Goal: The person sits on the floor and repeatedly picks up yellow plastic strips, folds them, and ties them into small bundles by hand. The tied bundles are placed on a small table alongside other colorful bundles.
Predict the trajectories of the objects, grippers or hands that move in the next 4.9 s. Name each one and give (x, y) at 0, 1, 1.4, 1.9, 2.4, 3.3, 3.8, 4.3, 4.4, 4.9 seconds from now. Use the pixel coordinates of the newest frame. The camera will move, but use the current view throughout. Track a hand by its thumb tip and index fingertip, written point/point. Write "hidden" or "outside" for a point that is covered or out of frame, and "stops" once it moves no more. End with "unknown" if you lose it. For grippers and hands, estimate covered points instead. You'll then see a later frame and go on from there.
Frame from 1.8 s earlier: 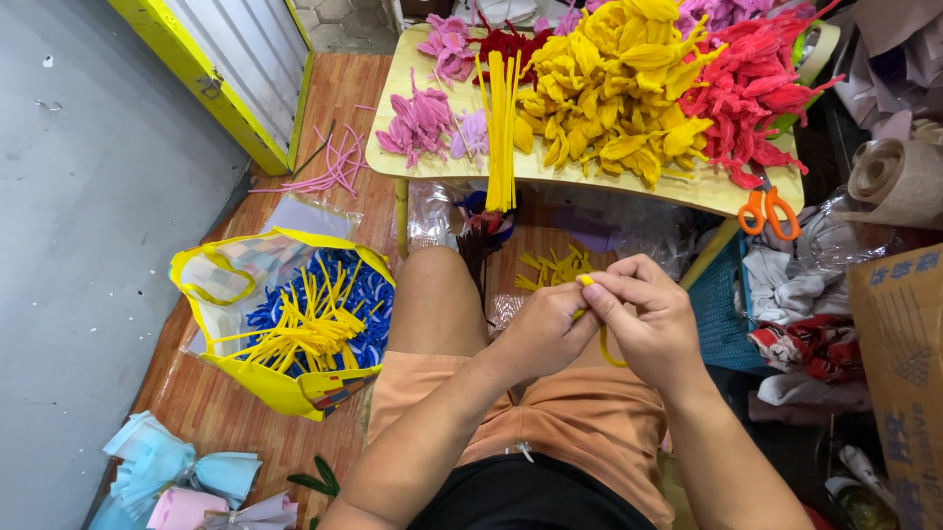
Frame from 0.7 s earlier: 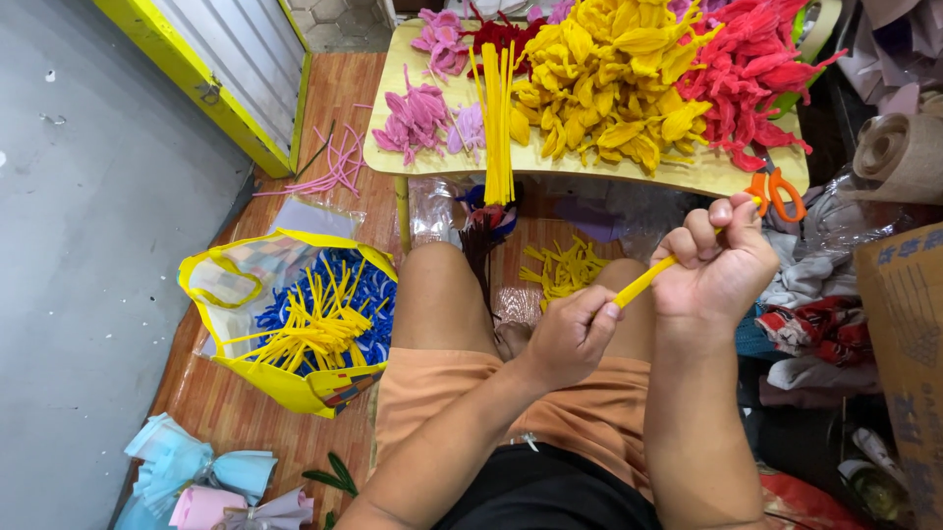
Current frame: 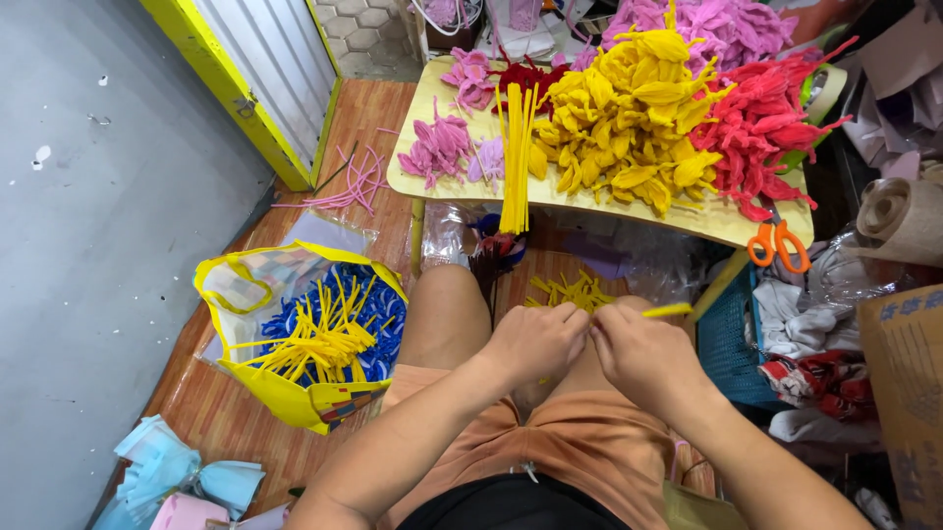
yellow pipe cleaner bundle: (604, 318) (618, 423) (615, 355) (629, 388) (609, 350) (257, 347) hidden hidden hidden hidden
bunch of straight yellow pipe cleaners: (516, 159) (516, 159) (516, 159) (516, 159) (516, 159) (516, 159) (516, 159) (545, 177) stops
left hand: (580, 331)/(575, 330) (604, 414)/(588, 440) (591, 353)/(590, 355) (609, 385)/(596, 411) (585, 353)/(581, 357) (252, 348)/(263, 338) (383, 303)/(381, 294) (550, 234)/(537, 229) stops
right hand: (596, 332)/(606, 333) (611, 429)/(606, 416) (625, 359)/(620, 354) (628, 384)/(616, 384) (603, 357)/(605, 368) (497, 335)/(498, 317) (551, 253)/(554, 247) (557, 241)/(562, 240) (555, 241)/(563, 239) (577, 221)/(576, 222)

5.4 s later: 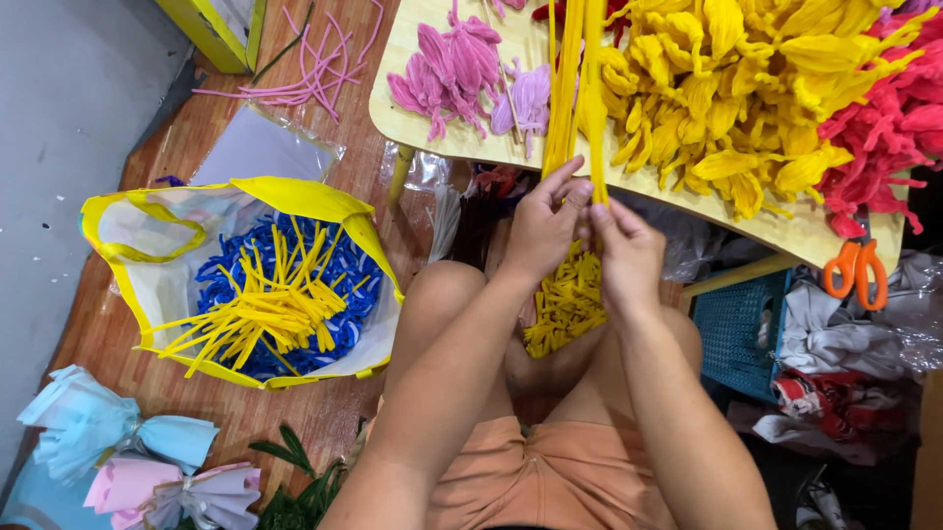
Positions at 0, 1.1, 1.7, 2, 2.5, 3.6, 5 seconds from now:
yellow pipe cleaner bundle: (594, 110) (724, 264) (731, 279) (741, 288) (626, 307) (670, 497) (696, 397)
left hand: (586, 186)/(581, 161) (737, 378)/(749, 350) (743, 405)/(755, 371) (752, 417)/(763, 384) (674, 301)/(709, 293) (704, 280)/(709, 328) (728, 365)/(763, 395)
right hand: (597, 206)/(596, 194) (693, 421)/(684, 397) (684, 408)/(674, 396) (690, 410)/(675, 399) (638, 434)/(632, 417) outside (665, 429)/(648, 422)

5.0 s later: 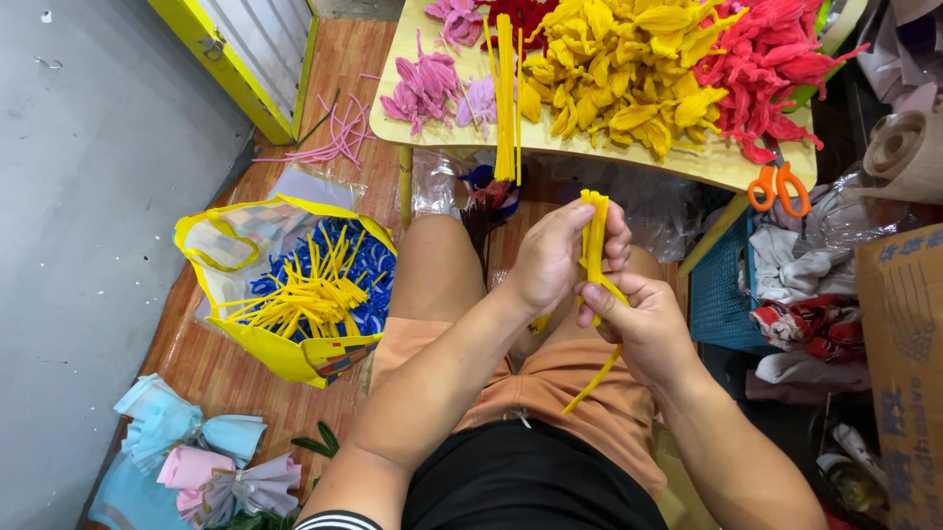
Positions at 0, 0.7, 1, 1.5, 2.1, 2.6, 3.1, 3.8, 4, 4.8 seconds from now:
yellow pipe cleaner bundle: (594, 247) (561, 237) (570, 246) (580, 238) (570, 243) (573, 244) (568, 249) (590, 285) (599, 264) (595, 269)
left hand: (595, 207)/(624, 224) (553, 185)/(548, 198) (575, 196)/(570, 208) (586, 200)/(582, 213) (574, 185)/(570, 198) (578, 189)/(575, 200) (573, 194)/(565, 206) (600, 226)/(595, 237) (615, 235)/(618, 248) (608, 234)/(612, 254)
right hand: (587, 285)/(579, 290) (635, 282)/(615, 255) (582, 296)/(561, 281) (587, 287)/(577, 314) (603, 264)/(569, 296) (579, 299)/(564, 288) (567, 310)/(555, 306) (592, 295)/(569, 293) (603, 294)/(593, 295) (597, 285)/(595, 274)

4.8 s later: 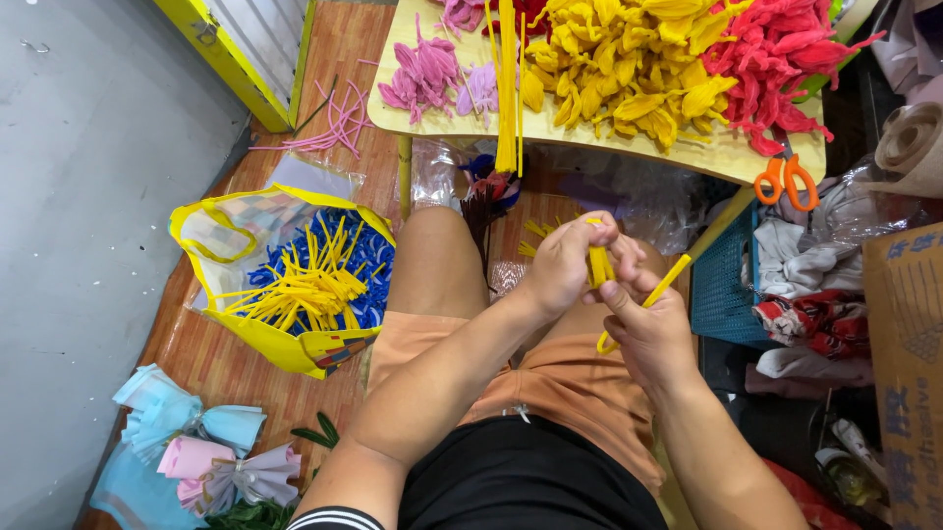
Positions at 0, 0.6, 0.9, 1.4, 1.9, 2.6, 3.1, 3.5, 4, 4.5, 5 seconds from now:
yellow pipe cleaner bundle: (600, 262) (598, 253) (603, 251) (597, 252) (607, 291) (635, 251) (633, 258) (632, 264) (640, 266) (639, 277) (640, 283)
left hand: (614, 226)/(617, 247) (614, 214)/(621, 231) (616, 214)/(620, 231) (609, 225)/(607, 242) (591, 296)/(570, 304) (625, 248)/(658, 251) (627, 254)/(654, 268) (624, 266)/(652, 259) (630, 263)/(653, 264) (635, 282)/(652, 257) (636, 291)/(644, 258)
right hand: (601, 278)/(599, 266) (607, 273)/(593, 255) (605, 270)/(592, 259) (594, 273)/(591, 271) (612, 306)/(608, 294) (661, 264)/(644, 283) (663, 268)/(647, 274) (661, 265)/(660, 266) (656, 270)/(654, 271) (651, 275)/(651, 280) (656, 287)/(662, 283)

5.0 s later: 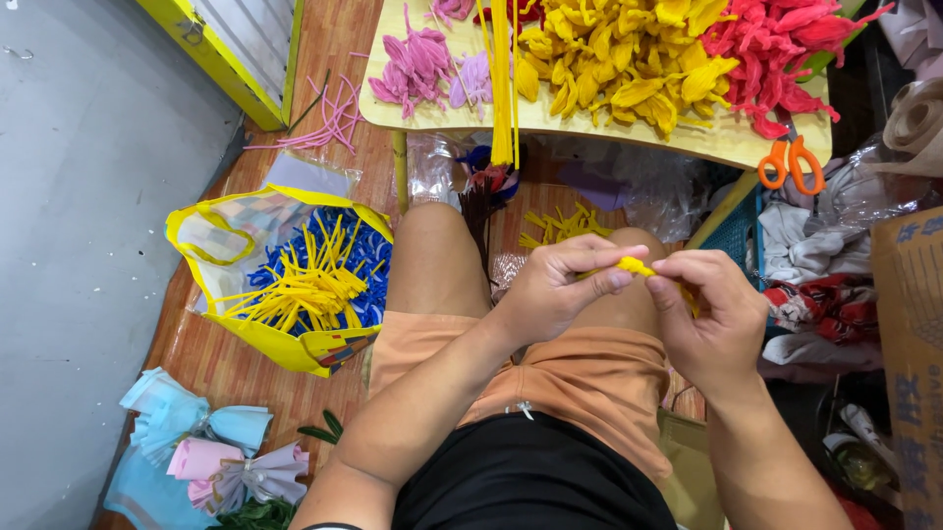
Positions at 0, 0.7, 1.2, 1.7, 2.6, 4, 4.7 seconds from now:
yellow pipe cleaner bundle: (635, 266) (591, 236) (645, 249) (598, 268) (666, 266) (596, 252) (613, 268)
left hand: (631, 275)/(638, 241) (543, 215)/(557, 205) (556, 217)/(569, 226) (618, 279)/(613, 287) (641, 281)/(641, 310) (572, 259)/(560, 258) (583, 283)/(570, 278)
right hand: (652, 270)/(657, 266) (663, 280)/(667, 267) (826, 222)/(813, 208) (591, 257)/(599, 226) (839, 193)/(791, 198) (585, 258)/(588, 256) (595, 268)/(586, 279)

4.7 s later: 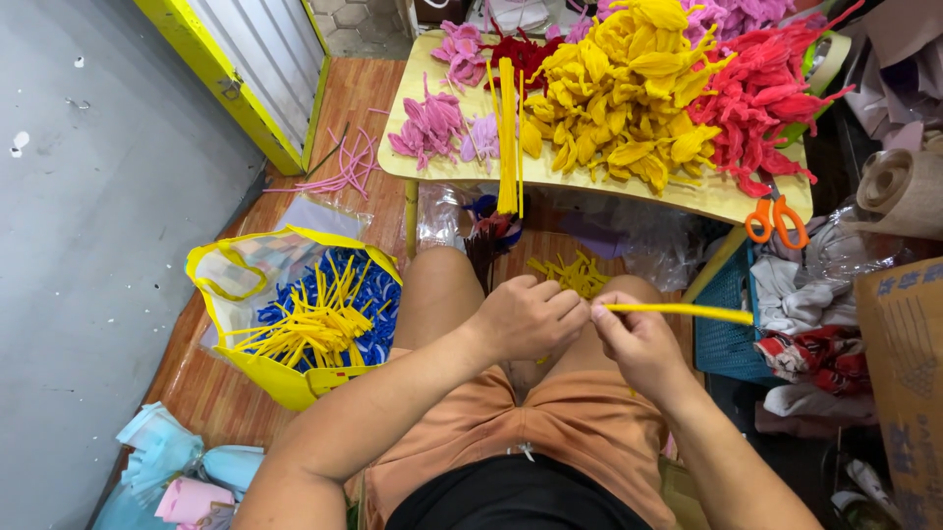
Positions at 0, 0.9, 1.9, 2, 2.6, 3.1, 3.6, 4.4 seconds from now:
yellow pipe cleaner bundle: (611, 308) (606, 328) (610, 329) (609, 329) (512, 308) (300, 322) hidden hidden
bunch of straight yellow pipe cleaners: (508, 137) (508, 137) (508, 137) (508, 137) (508, 137) (508, 137) (508, 137) (540, 149)
left hand: (584, 320)/(571, 316) (597, 326)/(581, 327) (596, 329)/(586, 328) (595, 325)/(584, 329) (509, 314)/(511, 329) (283, 317)/(301, 313) (420, 261)/(419, 258) (547, 206)/(549, 208)
right hand: (595, 308)/(586, 318) (609, 335)/(600, 328) (609, 336)/(604, 334) (607, 333)/(602, 336) (517, 313)/(517, 316) (404, 277)/(402, 265) (568, 218)/(572, 213) (549, 208)/(549, 211)

